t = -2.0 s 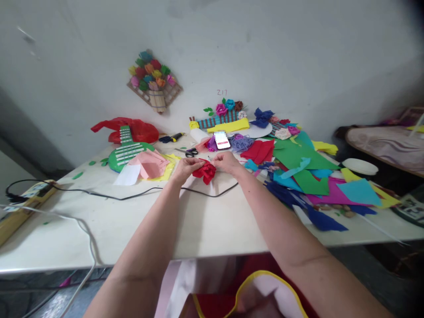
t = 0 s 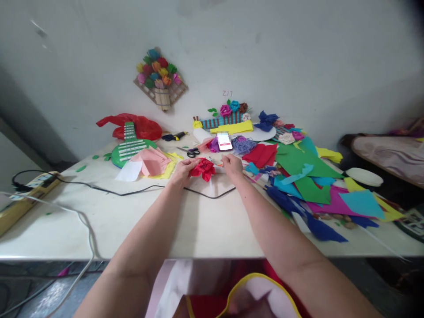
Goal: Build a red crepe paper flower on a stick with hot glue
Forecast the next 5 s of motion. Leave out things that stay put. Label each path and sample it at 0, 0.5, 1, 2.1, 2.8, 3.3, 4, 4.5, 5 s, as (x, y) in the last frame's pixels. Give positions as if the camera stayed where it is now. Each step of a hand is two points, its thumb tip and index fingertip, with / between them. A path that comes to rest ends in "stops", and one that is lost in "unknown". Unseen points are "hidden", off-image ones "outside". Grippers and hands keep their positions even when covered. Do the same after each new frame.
red crepe paper flower: (203, 169) (210, 162) (208, 163) (205, 163) (205, 163) (207, 164) (209, 167) stops
left hand: (201, 161)/(200, 161) (206, 155)/(206, 154) (203, 157)/(202, 155) (201, 156)/(200, 155) (203, 156)/(201, 155) (205, 157)/(203, 156) (210, 160)/(208, 159) stops
right hand: (222, 156)/(221, 163) (226, 153)/(223, 159) (224, 159)/(219, 154) (220, 160)/(215, 154) (219, 159)/(214, 155) (220, 158)/(215, 154) (216, 157)/(215, 159) (214, 158)/(215, 161) (215, 159)/(217, 163)

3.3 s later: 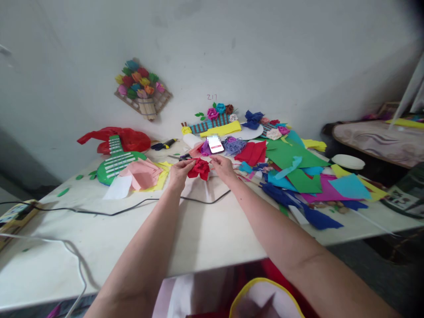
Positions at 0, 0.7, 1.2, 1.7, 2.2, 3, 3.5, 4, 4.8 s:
left hand: (196, 162)/(194, 161) (202, 165)/(200, 164) (205, 166)/(202, 165) (205, 166)/(203, 165) (204, 166)/(202, 166) (205, 168)/(203, 166) (205, 169)/(203, 167) (198, 163)/(197, 162) (195, 163)/(194, 158)
right hand: (212, 161)/(207, 158) (208, 160)/(208, 162) (207, 162)/(208, 165) (207, 163)/(210, 167) (208, 163)/(211, 167) (207, 164)/(211, 168) (207, 164)/(210, 168) (210, 158)/(210, 160) (207, 163)/(206, 161)

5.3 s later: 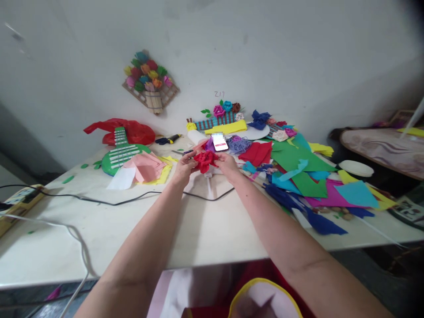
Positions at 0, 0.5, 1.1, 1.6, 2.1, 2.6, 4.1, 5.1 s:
left hand: (199, 163)/(197, 152) (199, 163)/(198, 153) (200, 160)/(197, 154) (202, 165)/(200, 156) (202, 163)/(200, 156) (204, 162)/(201, 155) (205, 163)/(203, 159) (199, 160)/(196, 157)

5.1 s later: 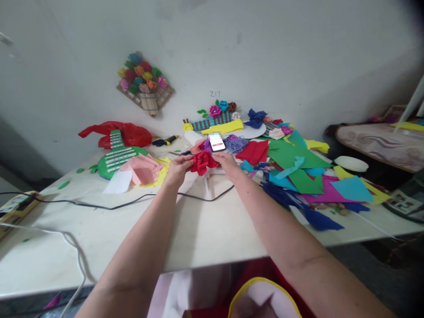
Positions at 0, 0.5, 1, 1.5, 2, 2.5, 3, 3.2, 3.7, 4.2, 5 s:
red crepe paper flower: (203, 162) (206, 165) (204, 172) (203, 175) (205, 175) (199, 170) (195, 167) (195, 166) (196, 168) (199, 172) (201, 174)
left hand: (196, 161)/(193, 158) (198, 166)/(196, 156) (193, 155)/(198, 161) (202, 162)/(198, 168) (203, 167)/(200, 169) (196, 162)/(193, 165) (191, 160)/(187, 162) (190, 160)/(188, 162) (192, 161)/(190, 163) (197, 162)/(195, 165) (200, 163)/(199, 167)
right hand: (210, 155)/(211, 158) (211, 155)/(212, 158) (208, 161)/(209, 165) (205, 162)/(208, 166) (203, 163)/(205, 167) (213, 152)/(214, 158) (235, 167)/(234, 165) (234, 169)/(235, 164) (222, 153)/(220, 154) (205, 160)/(202, 161) (204, 164)/(199, 160)

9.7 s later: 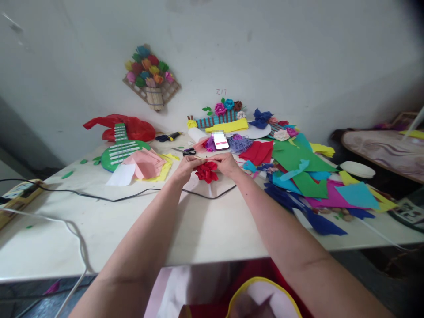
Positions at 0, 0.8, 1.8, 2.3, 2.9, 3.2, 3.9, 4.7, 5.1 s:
left hand: (207, 161)/(205, 165) (207, 159)/(201, 167) (209, 162)/(204, 167) (207, 157)/(205, 163) (204, 152)/(202, 162) (203, 152)/(200, 161) (205, 161)/(204, 161) (205, 166)/(204, 165) (204, 166)/(204, 164)

